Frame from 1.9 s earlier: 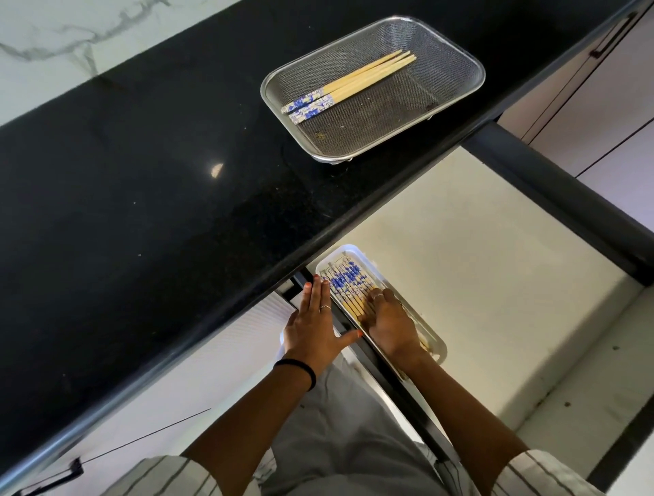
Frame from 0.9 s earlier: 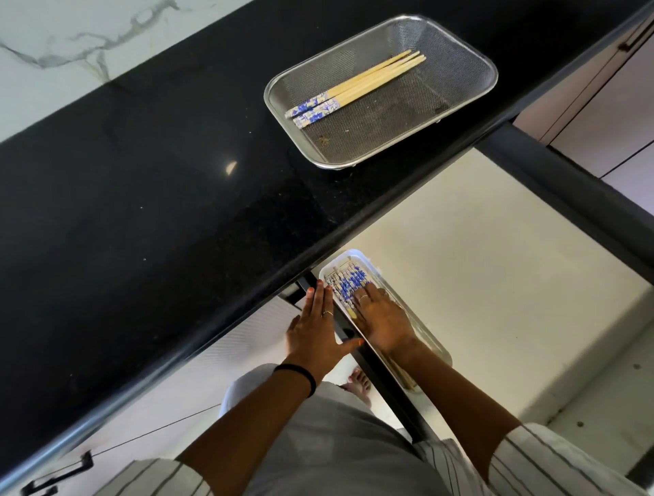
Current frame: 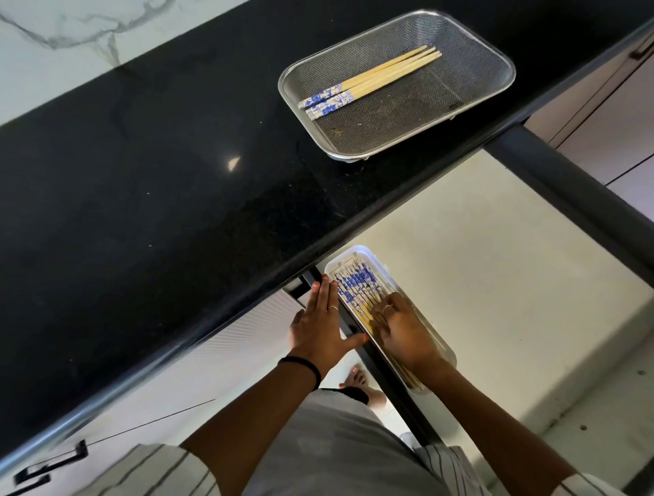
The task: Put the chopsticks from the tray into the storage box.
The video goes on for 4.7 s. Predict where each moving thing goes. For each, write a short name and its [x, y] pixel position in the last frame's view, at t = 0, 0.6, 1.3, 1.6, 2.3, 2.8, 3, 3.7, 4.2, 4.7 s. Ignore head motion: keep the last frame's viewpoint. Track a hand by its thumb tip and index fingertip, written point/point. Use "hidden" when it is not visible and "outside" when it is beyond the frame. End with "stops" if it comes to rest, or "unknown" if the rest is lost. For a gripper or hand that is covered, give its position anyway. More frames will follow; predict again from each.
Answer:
bunch of wooden chopsticks with blue patterned ends: [372, 82] [372, 82] [372, 82] [372, 82] [372, 82] [374, 86] [374, 84] [391, 91] [391, 49] [429, 236]
right hand: [374, 321]/[372, 305] [366, 310]/[372, 300] [378, 325]/[371, 299] [383, 306]/[370, 297] [370, 108]/[359, 64] [376, 107]/[362, 75] [378, 108]/[358, 72] [392, 106]/[366, 70] [400, 66]/[373, 55] [412, 239]/[398, 238]

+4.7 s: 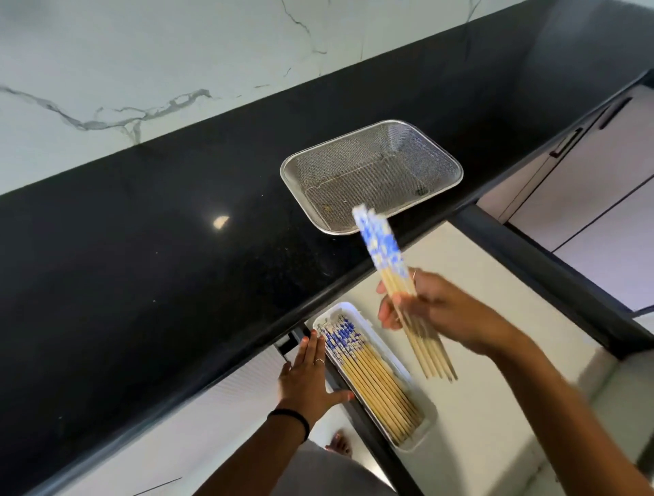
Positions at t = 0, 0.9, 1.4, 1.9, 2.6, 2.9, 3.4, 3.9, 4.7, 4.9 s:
bunch of wooden chopsticks with blue patterned ends: [405, 295] [372, 370] hidden hidden hidden hidden hidden hidden hidden hidden
right hand: [392, 297]/[380, 296] [373, 366]/[368, 359] [370, 377]/[372, 345] [367, 387]/[366, 355] [358, 400]/[363, 368] [358, 408]/[360, 376] [358, 371]/[344, 341] [359, 380]/[348, 355] [369, 394]/[354, 364] [372, 394]/[354, 381]

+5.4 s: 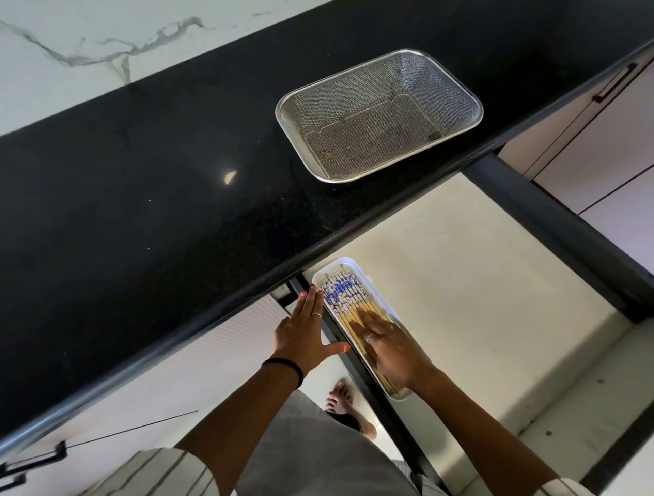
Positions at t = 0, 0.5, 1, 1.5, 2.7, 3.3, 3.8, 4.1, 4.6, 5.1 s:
left hand: [348, 341]/[317, 285] [347, 342]/[317, 286] [348, 341]/[318, 285] [347, 342]/[317, 285] [347, 342]/[317, 285] [347, 342]/[317, 285] [347, 341]/[318, 285] [348, 340]/[319, 286] [339, 359]/[319, 299] [336, 366]/[318, 305]
right hand: [369, 347]/[352, 315] [367, 347]/[351, 317] [370, 348]/[355, 325] [370, 343]/[343, 314] [371, 346]/[365, 316] [383, 360]/[382, 346] [376, 360]/[377, 341] [381, 372]/[369, 356] [380, 367]/[384, 341] [386, 367]/[387, 351]

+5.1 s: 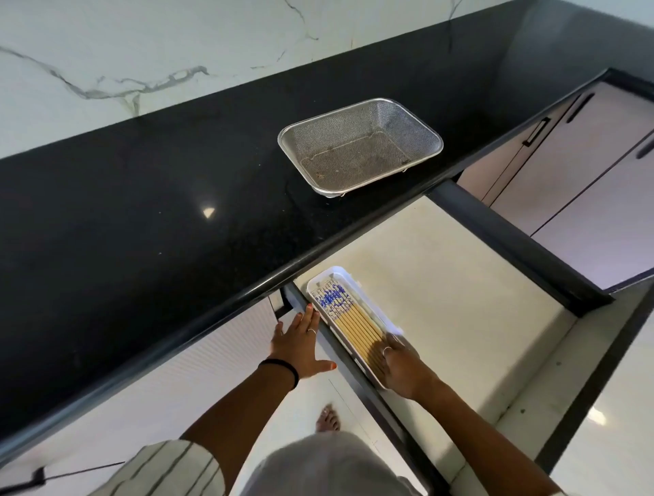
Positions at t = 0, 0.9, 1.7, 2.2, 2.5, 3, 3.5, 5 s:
left hand: [334, 361]/[314, 308] [375, 360]/[324, 310] [372, 371]/[328, 317] stops
right hand: [379, 362]/[378, 350] [367, 354]/[350, 325] [366, 360]/[351, 338] [366, 353]/[355, 317] [368, 354]/[357, 322] [371, 361]/[365, 327] [382, 361]/[371, 330] [371, 352]/[364, 321]

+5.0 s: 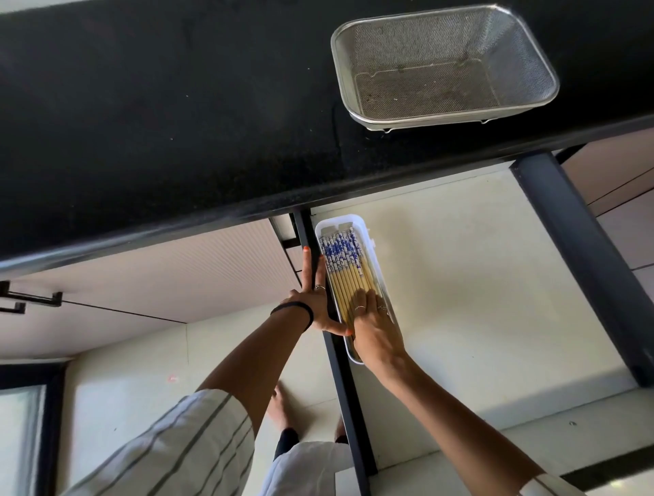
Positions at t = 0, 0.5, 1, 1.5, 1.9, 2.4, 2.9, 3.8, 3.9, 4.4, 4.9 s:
right hand: [356, 319]/[362, 285] [355, 310]/[361, 273] [354, 304]/[363, 268] [354, 303]/[363, 270] [350, 308]/[352, 272] [354, 310]/[347, 275] [350, 315]/[347, 285] [370, 329]/[365, 293] [369, 330]/[364, 294] [368, 337]/[352, 324] [363, 342]/[362, 326]

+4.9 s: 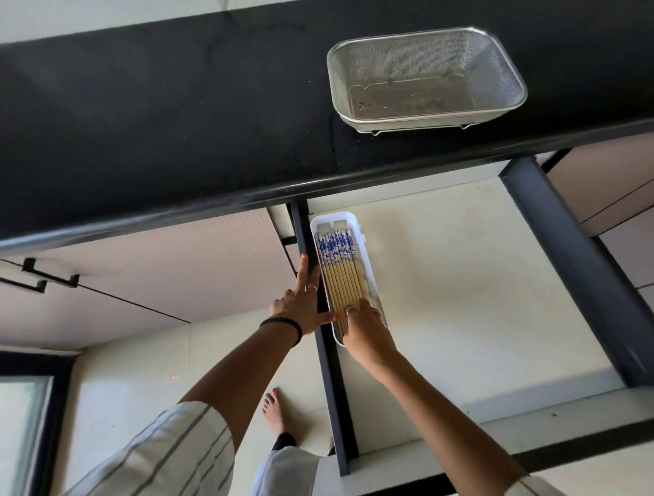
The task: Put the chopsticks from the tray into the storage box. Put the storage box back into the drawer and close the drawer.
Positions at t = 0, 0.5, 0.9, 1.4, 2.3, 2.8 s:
kitchen drawer with black sides and white bottom: [460, 297] [460, 297] [460, 297] [460, 297] [421, 194] [423, 207]
left hand: [335, 317]/[317, 260] [352, 348]/[331, 296] [383, 469]/[355, 418] outside/[372, 426] [343, 319]/[349, 275] [314, 244]/[318, 201]
right hand: [350, 328]/[351, 314] [371, 351]/[358, 331] [397, 472]/[400, 442] [409, 482]/[405, 448] [381, 269]/[401, 229] [364, 225]/[394, 193]

